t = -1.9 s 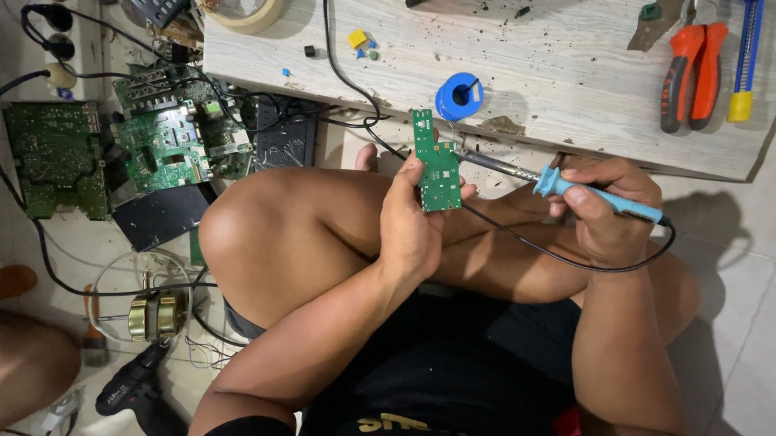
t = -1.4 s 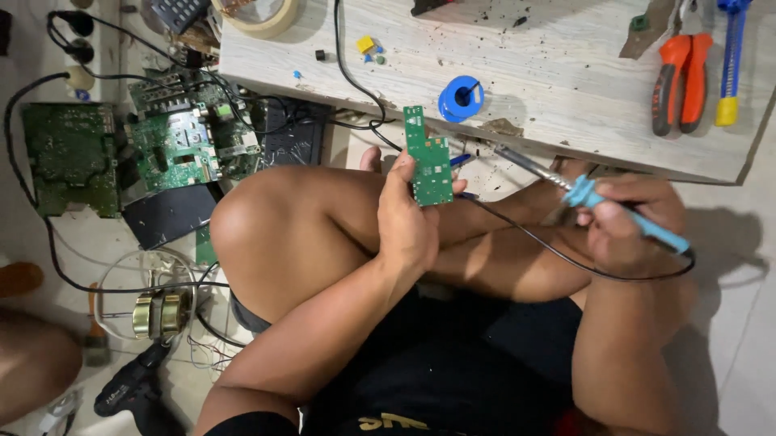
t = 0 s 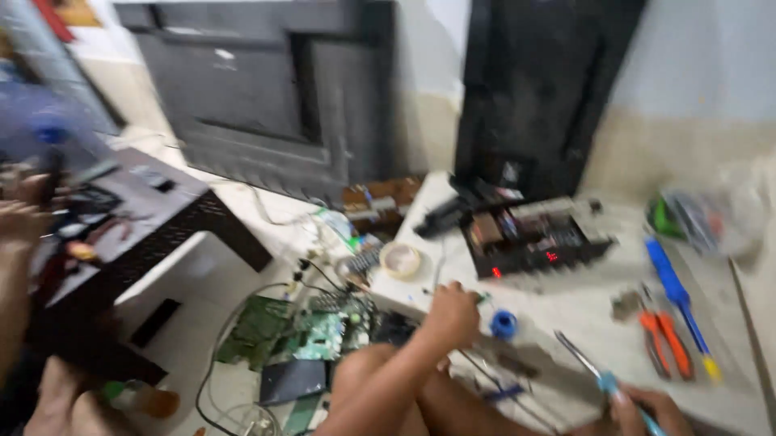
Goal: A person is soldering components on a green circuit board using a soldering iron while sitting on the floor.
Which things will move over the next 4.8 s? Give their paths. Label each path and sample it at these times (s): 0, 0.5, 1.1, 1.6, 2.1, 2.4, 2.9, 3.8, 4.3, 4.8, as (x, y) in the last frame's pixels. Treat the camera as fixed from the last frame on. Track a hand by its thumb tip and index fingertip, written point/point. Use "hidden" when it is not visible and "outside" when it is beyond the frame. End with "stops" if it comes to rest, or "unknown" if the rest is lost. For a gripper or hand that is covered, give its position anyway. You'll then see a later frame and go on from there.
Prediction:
light blue soldering iron: (609, 384) (618, 389) (630, 396) (628, 393) (642, 392) (630, 394) (616, 395) (590, 394) (585, 400) (643, 391)
small L-shaped green circuit board: (475, 298) (493, 303) (487, 304) stops
left hand: (471, 317)/(472, 311) (490, 320)/(490, 293) (475, 321)/(480, 301) (502, 335)/(503, 326) (534, 336)/(549, 313) (537, 334)/(551, 314) (517, 334)/(520, 304) (495, 329)/(504, 305) (490, 316)/(486, 301) (459, 305)/(454, 287)

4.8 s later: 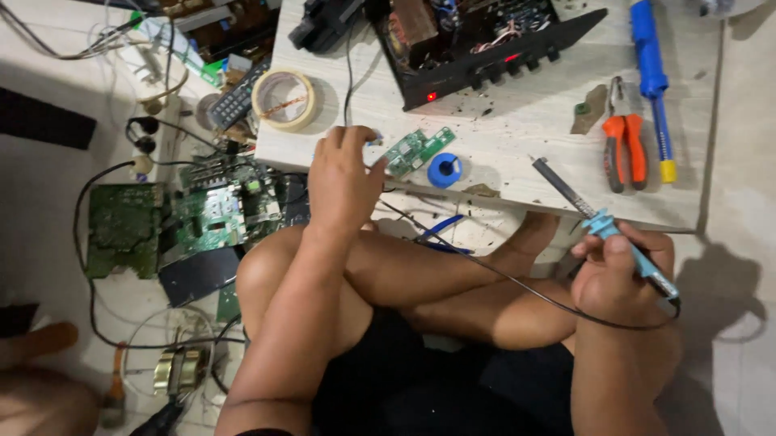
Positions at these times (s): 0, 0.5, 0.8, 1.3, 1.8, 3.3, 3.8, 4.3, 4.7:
light blue soldering iron: (601, 224) (602, 228) (601, 230) (617, 222) (617, 209) (633, 214) (635, 213) (633, 217) (642, 222)
small L-shaped green circuit board: (413, 153) (425, 149) (425, 150) (451, 171) (517, 227) (526, 215) (528, 215) (525, 230) (527, 232)
left hand: (382, 161)/(372, 138) (419, 174)/(406, 146) (418, 173)/(411, 141) (442, 188)/(435, 154) (501, 241)/(507, 210) (486, 219)/(488, 184) (490, 219)/(492, 187) (477, 221)/(483, 242) (486, 231)/(483, 245)
right hand: (619, 242)/(622, 232) (618, 241)/(629, 233) (618, 245)/(627, 234) (623, 243)/(633, 231) (569, 241)/(613, 228) (589, 239)/(633, 236) (589, 237)/(635, 234) (577, 246)/(631, 240) (582, 248)/(642, 243)

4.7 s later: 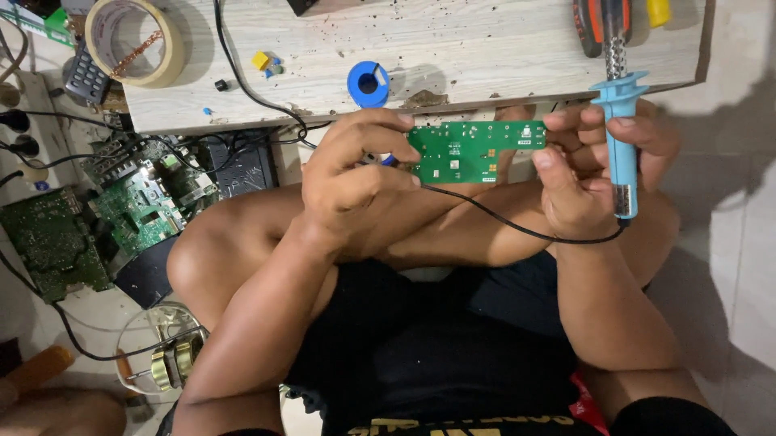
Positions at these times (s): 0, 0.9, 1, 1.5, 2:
small L-shaped green circuit board: (469, 149) (468, 143) (468, 144) (469, 132) (468, 132)
left hand: (406, 168)/(414, 183) (402, 153)/(412, 178) (396, 153)/(412, 177) (423, 153)/(412, 107) (413, 143)/(415, 106)
right hand: (548, 148)/(621, 125) (543, 149)/(609, 126) (541, 150)/(611, 127) (547, 137)/(604, 115) (550, 137)/(605, 119)

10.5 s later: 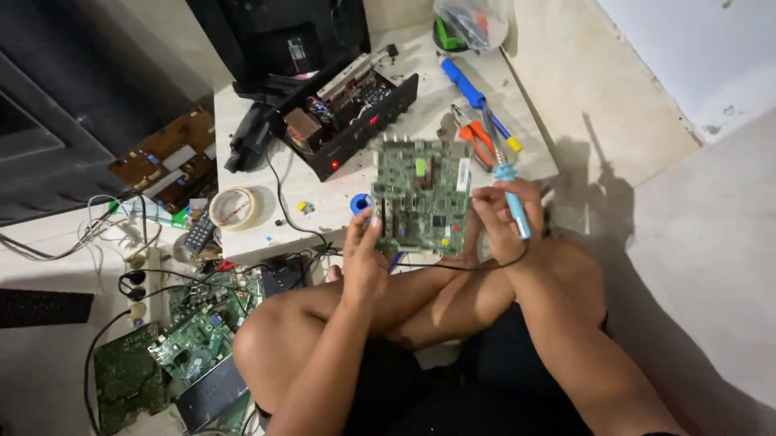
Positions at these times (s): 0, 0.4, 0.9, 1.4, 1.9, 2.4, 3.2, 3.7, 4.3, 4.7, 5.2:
light blue soldering iron: (504, 174) (502, 177) (517, 166) (500, 143) (496, 134) (506, 154) (504, 168) (515, 160) stops
large green mainboard with AV jacks and stickers: (422, 196) (424, 208) (435, 198) (430, 175) (431, 175) (436, 194) (433, 206) stops
left hand: (370, 223)/(366, 214) (379, 237)/(374, 226) (397, 239)/(386, 222) (404, 213)/(394, 199) (403, 210)/(397, 199) (410, 232)/(399, 214) (432, 255)/(411, 234) (430, 249)/(404, 216) stops
right hand: (476, 201)/(501, 181) (474, 204)/(501, 186) (484, 194)/(519, 175) (482, 174)/(502, 153) (480, 166)/(498, 143) (489, 182)/(510, 164) (484, 197)/(506, 181) (499, 194)/(515, 171) (496, 194)/(517, 171) (488, 193)/(513, 173) (487, 192)/(512, 173)

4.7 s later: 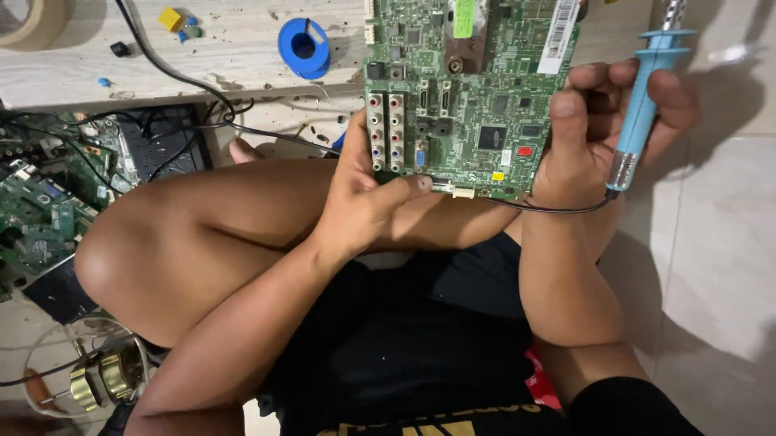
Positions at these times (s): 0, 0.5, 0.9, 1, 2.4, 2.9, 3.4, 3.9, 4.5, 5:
light blue soldering iron: (662, 51) (659, 47) (658, 43) (658, 43) (659, 37) (661, 37) (660, 37) (660, 40) (659, 40) (654, 29)
large green mainboard with AV jacks and stickers: (462, 92) (462, 84) (464, 77) (465, 77) (474, 73) (475, 74) (473, 73) (472, 73) (472, 74) (499, 75)
left hand: (425, 173)/(392, 101) (425, 173)/(397, 107) (424, 169)/(396, 111) (424, 168)/(394, 110) (413, 174)/(395, 110) (414, 174)/(400, 110) (414, 174)/(401, 116) (414, 173)/(398, 110) (415, 175)/(399, 112) (400, 170)/(398, 119)
right hand: (568, 99)/(657, 81) (568, 96)/(650, 78) (567, 91)/(647, 76) (566, 88)/(649, 76) (576, 81)/(649, 70) (576, 83)/(651, 73) (576, 82)/(649, 72) (577, 81)/(650, 71) (575, 85)/(646, 75) (606, 82)/(658, 58)

